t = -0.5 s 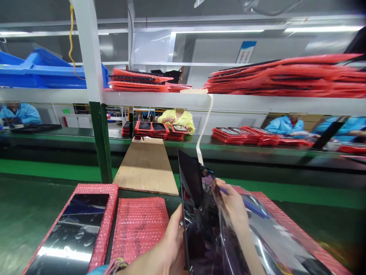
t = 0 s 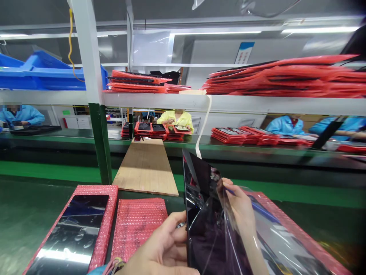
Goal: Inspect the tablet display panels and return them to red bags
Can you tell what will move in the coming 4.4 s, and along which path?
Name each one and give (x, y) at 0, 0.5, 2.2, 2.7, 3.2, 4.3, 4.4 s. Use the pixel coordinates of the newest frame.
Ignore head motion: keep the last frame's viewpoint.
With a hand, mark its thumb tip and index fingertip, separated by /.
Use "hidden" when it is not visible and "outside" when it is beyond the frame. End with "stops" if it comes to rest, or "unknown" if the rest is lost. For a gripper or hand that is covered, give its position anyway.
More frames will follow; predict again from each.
black tablet display panel with clear film: (210, 228) (213, 226) (142, 251) (140, 247) (104, 237) (70, 226) (70, 226)
black tablet display panel with clear film: hidden hidden hidden hidden (154, 245) (145, 251) (145, 251)
red bubble-wrap bag: (139, 231) (139, 231) (139, 231) (178, 230) (146, 235) (88, 186) (88, 186)
blue pen: (261, 211) (280, 220) (195, 248) (195, 252) (195, 255) (193, 270) (187, 266)
left hand: outside/(203, 217) (193, 234)/(194, 237) (109, 259)/(112, 240) (133, 234)/(127, 238) (95, 223)/(96, 209) (123, 250)/(126, 232) (125, 247)/(128, 229)

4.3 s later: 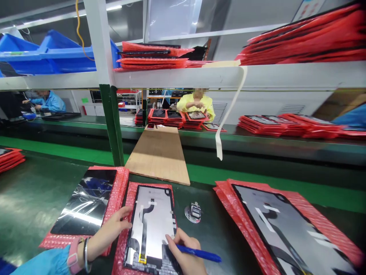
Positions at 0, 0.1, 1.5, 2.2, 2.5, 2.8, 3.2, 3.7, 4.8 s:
black tablet display panel with clear film: (152, 228) (152, 228) (162, 197) (154, 188) (154, 188) (155, 189) (160, 191) (163, 194) (164, 177)
blue pen: (197, 253) (191, 248) (240, 248) (268, 236) (251, 232) (252, 237) (257, 238) (265, 227) (240, 211)
left hand: (131, 224)/(134, 210) (133, 221)/(136, 207) (152, 182)/(150, 167) (136, 163)/(131, 145) (137, 164)/(132, 145) (138, 166)/(132, 145) (144, 176)/(136, 151) (141, 164)/(138, 144) (147, 170)/(149, 155)
right hand: (164, 234)/(177, 250) (163, 233)/(177, 251) (209, 204)/(197, 207) (201, 200)/(188, 192) (200, 208)/(189, 196) (197, 211)/(189, 199) (188, 192)/(193, 214) (205, 200)/(196, 197) (202, 182)/(201, 170)

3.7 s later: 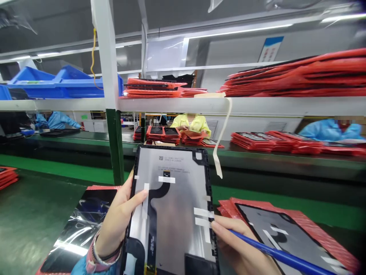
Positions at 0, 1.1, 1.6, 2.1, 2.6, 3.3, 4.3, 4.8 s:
black tablet display panel with clear film: (170, 218) (169, 199) (200, 212) (210, 209) (186, 201) (168, 189) (174, 192) (179, 199)
blue pen: (277, 254) (250, 236) (286, 262) (285, 272) (275, 262) (219, 250) (226, 252) (238, 250)
left hand: (149, 186)/(144, 165) (154, 192)/(155, 176) (182, 239)/(210, 229) (153, 196)/(157, 202) (134, 180)/(136, 180) (128, 201)/(130, 202) (131, 196)/(134, 199) (125, 185)/(130, 183)
right hand: (214, 224)/(204, 221) (209, 204)/(205, 192) (245, 223)/(206, 201) (258, 241)/(238, 216) (238, 214)/(220, 188) (188, 223)/(227, 190) (195, 227)/(236, 195) (201, 248)/(235, 199)

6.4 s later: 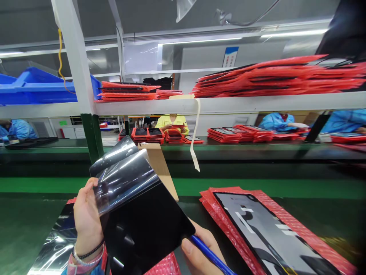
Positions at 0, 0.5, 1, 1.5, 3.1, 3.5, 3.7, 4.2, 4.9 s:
black tablet display panel with clear film: (140, 214) (144, 217) (148, 222) (150, 219) (187, 220) (192, 222) (205, 224) (185, 229) (182, 238)
blue pen: hidden hidden (209, 256) (205, 248) (239, 213) (241, 211) (252, 212) (245, 213) (242, 214)
left hand: (90, 183)/(94, 184) (101, 185)/(101, 195) (101, 193)/(109, 202) (109, 195)/(112, 202) unknown

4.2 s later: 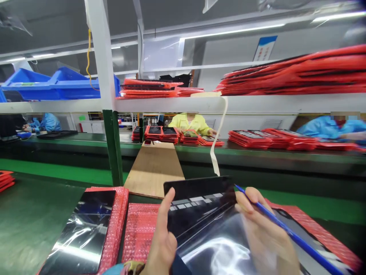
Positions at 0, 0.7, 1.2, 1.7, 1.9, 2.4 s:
black tablet display panel with clear film: (206, 233) (200, 242) stops
blue pen: (283, 229) (276, 229) (268, 226) (262, 224) (263, 224) (258, 221)
left hand: (171, 224)/(172, 193) (162, 200)/(158, 180) (161, 199)/(156, 178) (161, 202)/(158, 180) (163, 202)/(158, 180) (166, 205)/(157, 180)
right hand: (238, 209)/(256, 205) (232, 203)/(247, 201) (220, 198)/(232, 199) (216, 195)/(227, 195) (216, 195)/(225, 194) (213, 195)/(222, 189)

